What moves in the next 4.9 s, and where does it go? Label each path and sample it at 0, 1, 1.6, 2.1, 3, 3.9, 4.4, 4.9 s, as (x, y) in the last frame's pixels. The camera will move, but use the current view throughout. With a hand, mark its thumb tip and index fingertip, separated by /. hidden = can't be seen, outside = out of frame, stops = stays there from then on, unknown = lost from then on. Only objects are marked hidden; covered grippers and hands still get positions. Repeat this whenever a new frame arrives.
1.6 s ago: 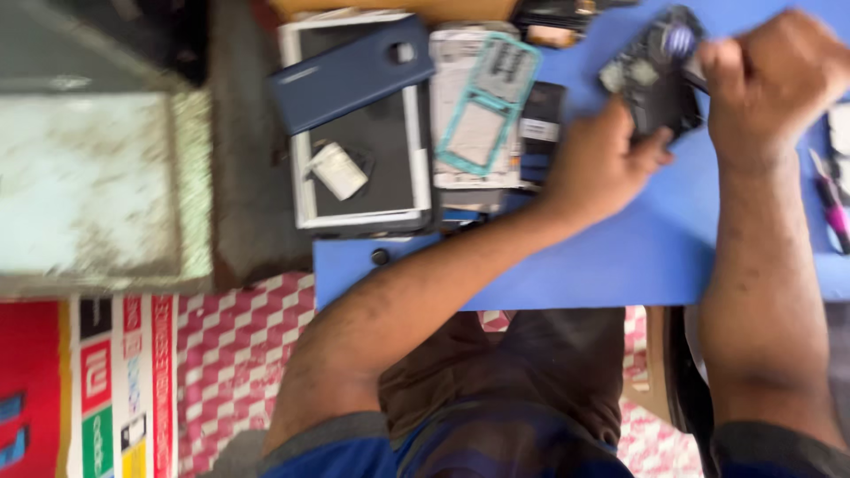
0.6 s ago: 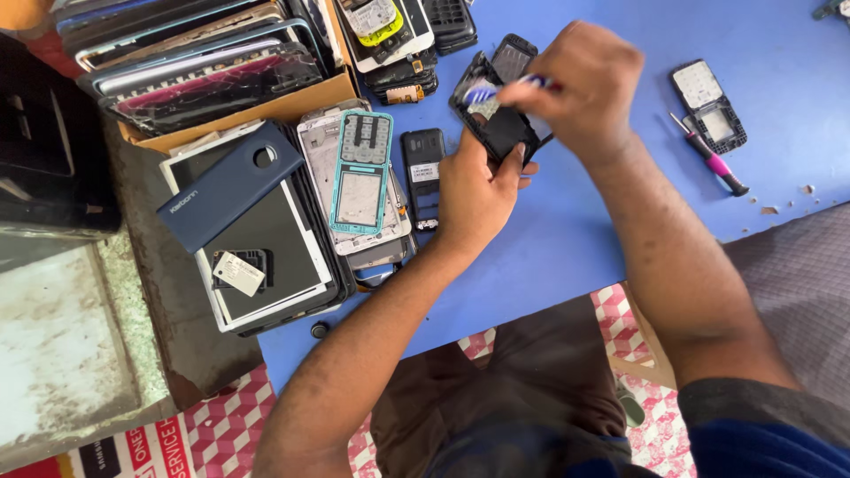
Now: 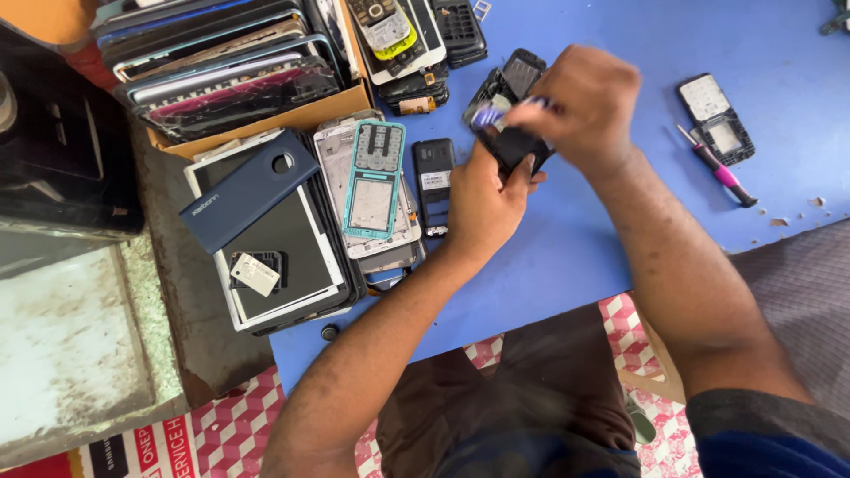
black plastic phone housing: (509, 139) (518, 108) (534, 100) (531, 92) (530, 103) (523, 104) (526, 106) (517, 101)
blue and white toothbrush: (525, 106) (552, 48) (557, 43) (558, 31) (542, 54) (535, 54) (530, 75) hidden
left hand: (531, 157)/(521, 135) (544, 145)/(531, 123) (559, 135)/(537, 113) (560, 130)/(541, 101) (559, 136)/(542, 118) (552, 138)/(536, 112) (554, 138)/(539, 116) (550, 135)/(532, 113)
right hand: (504, 117)/(549, 96) (554, 51)/(597, 64) (555, 46)/(603, 58) (561, 28)/(594, 37) (552, 57)/(581, 60) (558, 41)/(576, 59) (528, 82)/(564, 78) unknown

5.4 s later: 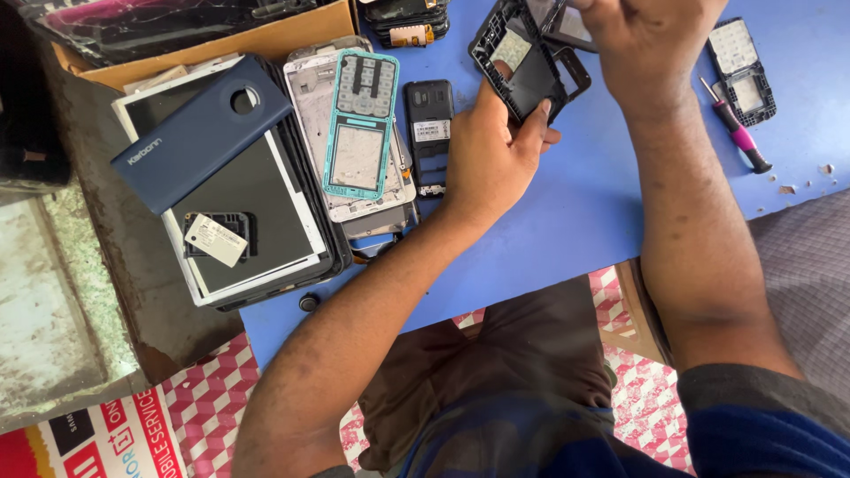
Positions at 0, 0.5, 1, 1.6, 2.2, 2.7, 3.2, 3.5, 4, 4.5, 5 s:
blue and white toothbrush: hidden hidden (549, 7) (544, 18) (551, 2) (548, 3) outside (543, 4) (533, 6) (536, 7) (540, 9)

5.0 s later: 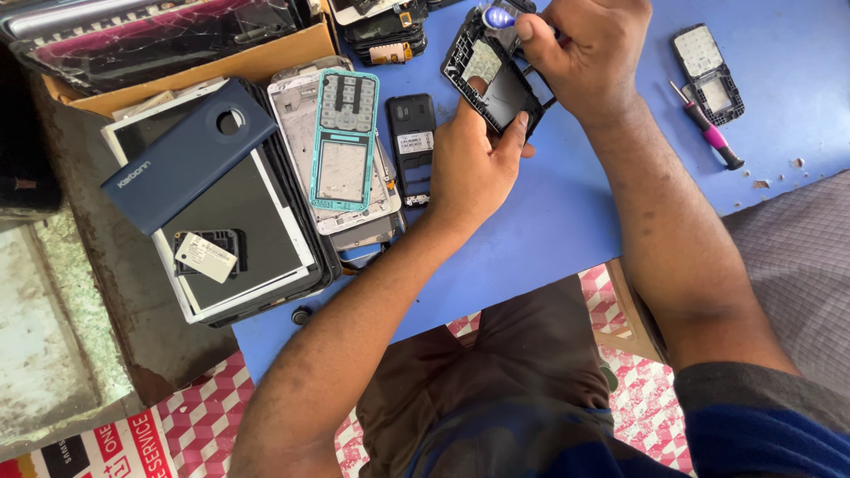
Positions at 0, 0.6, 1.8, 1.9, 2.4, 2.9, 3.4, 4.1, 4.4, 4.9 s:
black plastic phone housing: (493, 76) (495, 72) (492, 67) (491, 68) (490, 68) (497, 67) (475, 67) (450, 39) (453, 44) (411, 37)
blue and white toothbrush: (517, 20) (522, 8) (522, 6) (506, 31) (515, 20) (517, 12) (509, 23) (498, 78) (493, 90) (498, 64)
left hand: (525, 116)/(501, 84) (525, 114)/(504, 88) (524, 111)/(505, 89) (524, 112)/(505, 89) (523, 113)/(505, 93) (532, 109)/(511, 89) (493, 88)/(475, 42) (450, 66)/(434, 12) (403, 79)/(451, 17) (400, 67)/(433, 35)
right hand: (517, 19)/(554, 40) (532, 7)/(564, 32) (527, 5)/(561, 33) (511, 14)/(562, 36) (516, 14)/(559, 39) (518, 8)/(557, 38) (510, 18)/(546, 33) (494, 75)/(543, 56) (486, 98)/(533, 72) (477, 79)/(531, 60)

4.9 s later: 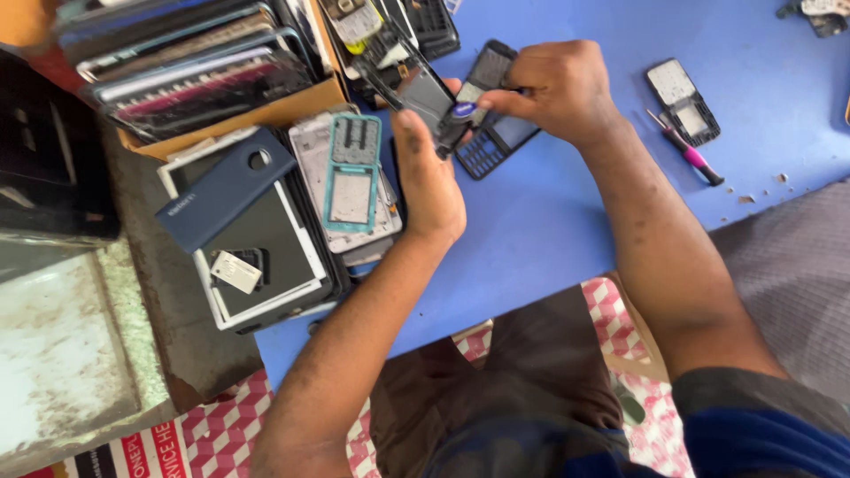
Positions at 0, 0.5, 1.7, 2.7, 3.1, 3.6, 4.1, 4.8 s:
blue and white toothbrush: (491, 102) (485, 116) (521, 66) (507, 84) (501, 102) (515, 56) (523, 82) (491, 110)
left hand: (402, 110)/(431, 82) (417, 108)/(431, 76) (419, 107)/(434, 81) (417, 107)/(432, 82) (420, 107)/(441, 96) (415, 111)/(432, 102) (424, 109)/(442, 100) (435, 106)/(449, 105)
right hand: (474, 116)/(521, 98) (482, 126)/(525, 95) (489, 92)/(540, 80) (478, 109)/(530, 91) (485, 118)/(519, 90) (514, 67)/(530, 52) (504, 104)/(528, 79) (482, 131)/(519, 95)

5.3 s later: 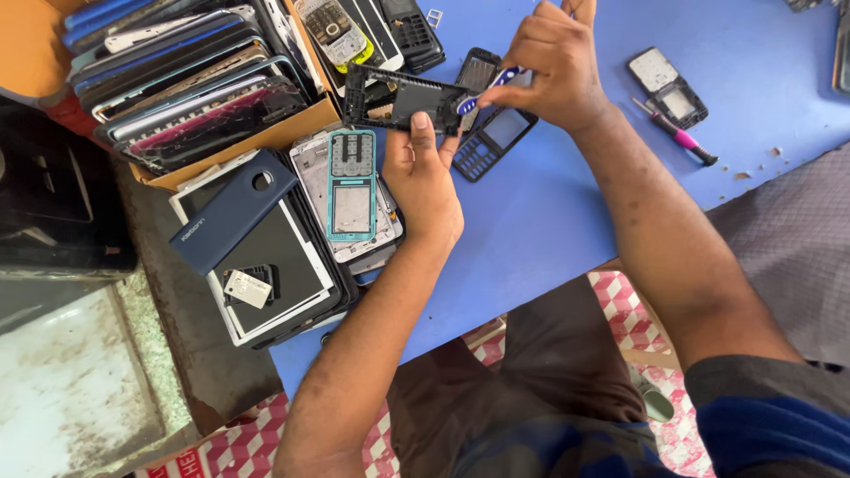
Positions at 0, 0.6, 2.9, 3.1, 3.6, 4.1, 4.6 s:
black plastic phone housing: (406, 102) (399, 108) (492, 99) (491, 96) (481, 103) (477, 104) (473, 102)
blue and white toothbrush: (501, 81) (503, 76) hidden (534, 55) (529, 85) (518, 59) (526, 39)
left hand: (415, 119)/(427, 111) (413, 121)/(421, 106) (488, 134)/(473, 111) (486, 135)/(474, 127) (465, 140)/(463, 127) (465, 143)/(466, 118) (454, 141)/(458, 122)
right hand: (473, 117)/(504, 79) (482, 103)/(511, 67) (561, 44)/(568, 39) (542, 62)/(558, 62) (524, 80)/(528, 73) (510, 54)/(533, 72) (515, 51)/(515, 64)

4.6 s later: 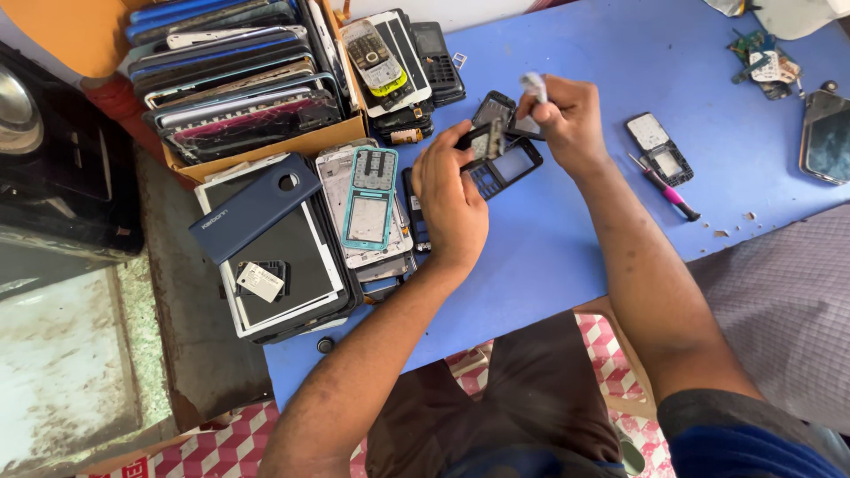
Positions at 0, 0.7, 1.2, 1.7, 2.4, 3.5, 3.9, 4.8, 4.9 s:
black plastic phone housing: (486, 141) (475, 113) (460, 137) (474, 136) (467, 142) (470, 159) (458, 163) (463, 151) (464, 154)
blue and white toothbrush: (539, 93) (561, 85) (518, 128) (495, 111) (476, 129) (471, 112) (494, 107) (494, 119) (498, 113)
left hand: (465, 173)/(472, 156) (484, 159)/(421, 118) (433, 146)/(412, 126) (452, 151)/(448, 137) (440, 155)/(437, 142) (441, 144)/(443, 121) (432, 141)/(463, 130) (442, 142)/(468, 133) (443, 145)/(469, 132)
right hand: (529, 102)/(526, 113) (518, 89)/(515, 93) (498, 130)/(502, 122) (500, 119)/(485, 86) (499, 142)/(462, 128) (502, 125)/(465, 110) (507, 117)/(468, 104) (510, 118)/(473, 119) (514, 117)/(476, 115)

